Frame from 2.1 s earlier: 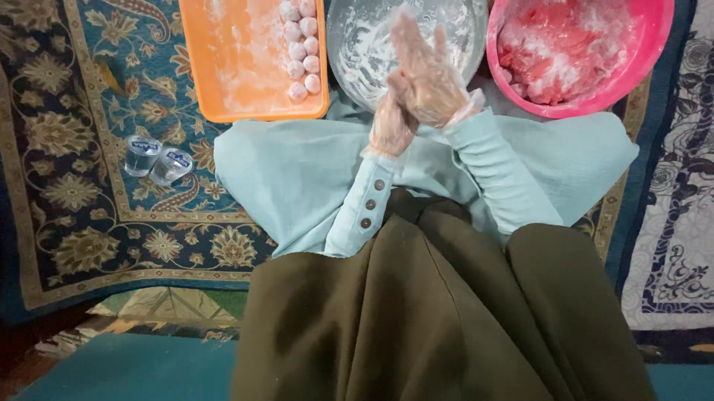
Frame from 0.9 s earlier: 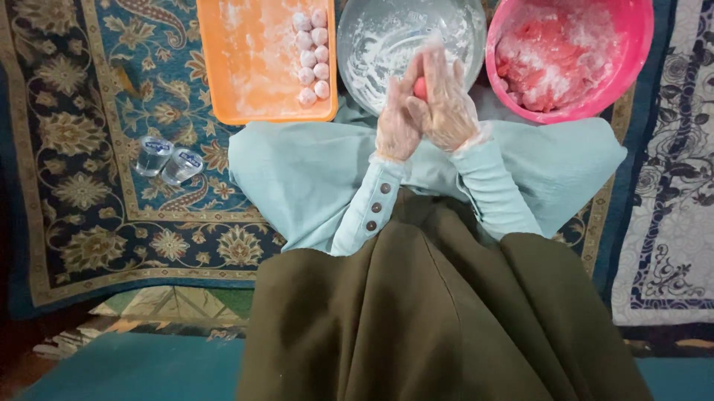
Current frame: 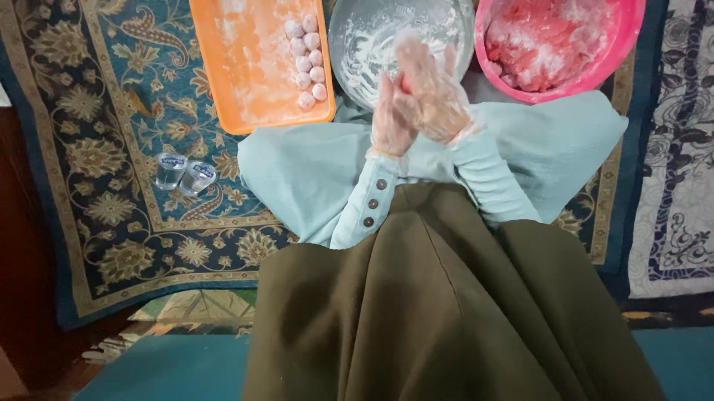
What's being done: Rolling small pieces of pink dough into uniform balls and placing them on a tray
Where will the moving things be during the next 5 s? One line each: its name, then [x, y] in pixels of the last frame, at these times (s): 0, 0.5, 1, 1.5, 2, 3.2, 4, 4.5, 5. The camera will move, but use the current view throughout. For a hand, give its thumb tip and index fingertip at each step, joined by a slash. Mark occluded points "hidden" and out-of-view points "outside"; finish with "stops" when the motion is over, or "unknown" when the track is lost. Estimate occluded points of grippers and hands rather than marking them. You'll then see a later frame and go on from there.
small pink dough ball: [406, 84] [412, 80] [418, 76] [413, 93] hidden hidden hidden [410, 91] hidden
left hand: [415, 68]/[370, 69] [381, 67]/[416, 42] [384, 58]/[435, 33] [388, 56]/[430, 33] [388, 83]/[407, 65] [374, 71]/[422, 48] [377, 70]/[415, 49] [376, 72]/[410, 50] [426, 87]/[412, 80]
right hand: [394, 100]/[402, 47] [396, 149]/[407, 96] [402, 88]/[417, 28] [408, 128]/[422, 74] [391, 105]/[401, 55] [384, 105]/[390, 66] [386, 168]/[392, 107] [407, 119]/[418, 63] [378, 115]/[396, 76]

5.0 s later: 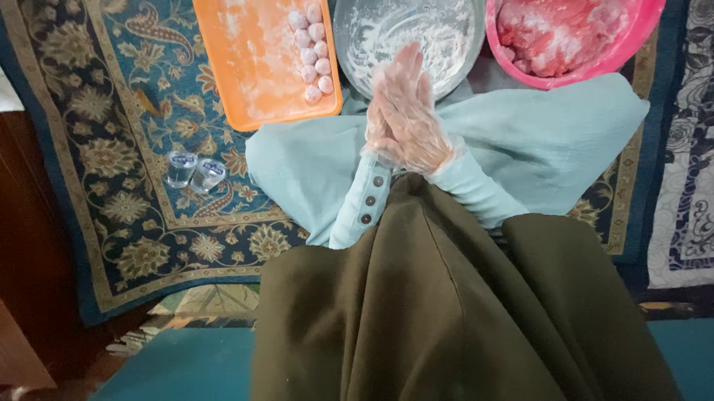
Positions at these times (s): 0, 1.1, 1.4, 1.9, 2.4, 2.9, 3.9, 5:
left hand: [419, 77]/[403, 71] [363, 72]/[405, 52] [352, 78]/[395, 52] [312, 79]/[350, 58] [317, 79]/[353, 57] [317, 79]/[353, 60] [316, 79]/[352, 60] [366, 74]/[366, 66]
right hand: [370, 108]/[388, 67] [384, 102]/[384, 65] [408, 68]/[407, 52] [430, 54]/[417, 66] [433, 76]/[446, 47] [417, 72]/[411, 61] [407, 86]/[409, 81] [427, 59]/[419, 58]

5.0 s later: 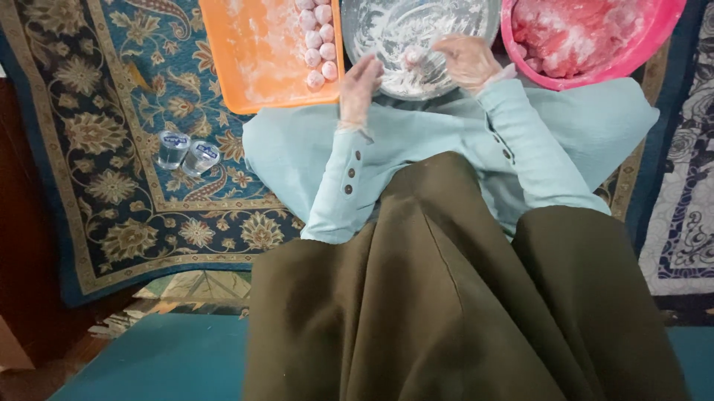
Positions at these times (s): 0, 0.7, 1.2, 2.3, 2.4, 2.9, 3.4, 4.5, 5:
left hand: [376, 63]/[376, 55] [419, 57]/[414, 44] [407, 48]/[408, 51] [411, 51]/[414, 64] [401, 49]/[405, 59] [378, 55]/[383, 65] stops
right hand: [440, 51]/[431, 49] [456, 48]/[440, 43] [455, 51]/[440, 45] [444, 55]/[433, 49] [436, 57]/[429, 48] [401, 80]/[400, 47] [451, 67]/[433, 49] [413, 62]/[417, 72] [420, 62]/[429, 54]

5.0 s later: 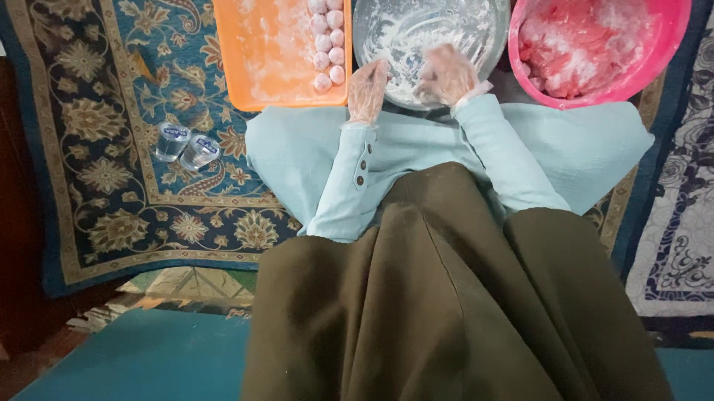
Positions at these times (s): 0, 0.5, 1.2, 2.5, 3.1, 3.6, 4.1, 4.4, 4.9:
small pink dough ball: hidden hidden hidden hidden [281, 11] [293, 7] [298, 4] stops
left hand: [383, 62]/[389, 72] [382, 61]/[386, 76] [380, 62]/[384, 77] [429, 38]/[428, 28] [284, 2]/[309, 0] [294, 4]/[294, 8] [290, 19]/[291, 24] [282, 40]/[283, 45] [300, 50]/[298, 53]
right hand: [422, 72]/[431, 66] [439, 59]/[439, 58] [447, 61]/[450, 73] [467, 54]/[463, 52] [463, 55]/[460, 55] [465, 55]/[460, 52] [461, 50]/[457, 48] [460, 47]/[456, 46] [466, 41]/[464, 38]

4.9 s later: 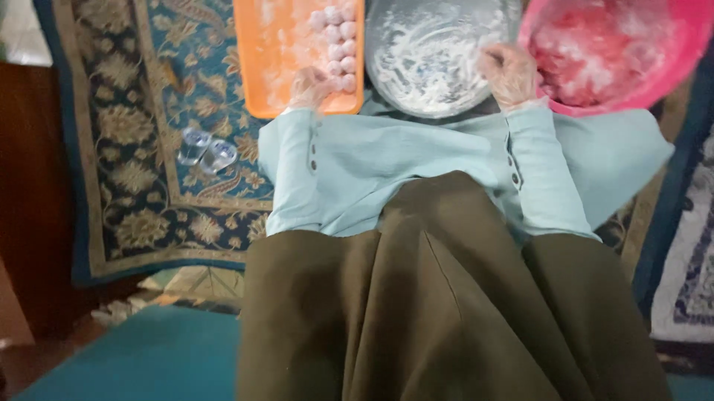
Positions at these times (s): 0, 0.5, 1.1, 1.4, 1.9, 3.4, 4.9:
small piece of pink dough: hidden hidden hidden hidden [560, 38] [569, 48] [526, 64]
left hand: [316, 63]/[315, 66] [385, 64]/[381, 58] [522, 74]/[532, 49] [524, 92]/[537, 31] [540, 73]/[554, 14] [539, 65]/[550, 35] [531, 72]/[518, 58]
right hand: [483, 57]/[481, 55] [593, 54]/[593, 53] [524, 60]/[523, 48] [535, 41]/[535, 50] [561, 36]/[557, 32] [561, 59]/[556, 60] [534, 66]/[532, 56]

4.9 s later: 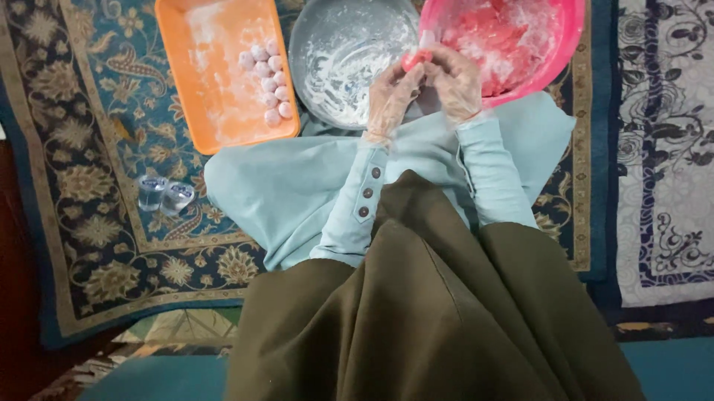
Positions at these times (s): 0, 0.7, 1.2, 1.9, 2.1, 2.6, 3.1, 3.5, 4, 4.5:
small piece of pink dough: [416, 61] [390, 92] [399, 84] [406, 85] [407, 86] [369, 86] [368, 87] [371, 94] [378, 95] [381, 92]
left hand: [420, 67]/[414, 58] [393, 87]/[399, 96] [398, 82]/[404, 80] [403, 86]/[410, 89] [403, 87]/[409, 94] [366, 85]/[371, 86] [372, 100]/[365, 81] [363, 106]/[367, 94] [370, 92]/[372, 88] [371, 97]/[373, 94]
right hand: [421, 62]/[418, 54] [392, 88]/[391, 87] [411, 64]/[406, 64] [419, 60]/[417, 57] [429, 49]/[426, 53] [461, 37]/[454, 42] [428, 71]/[406, 49] [362, 103]/[369, 83] [380, 84]/[381, 89] [382, 77]/[391, 80]

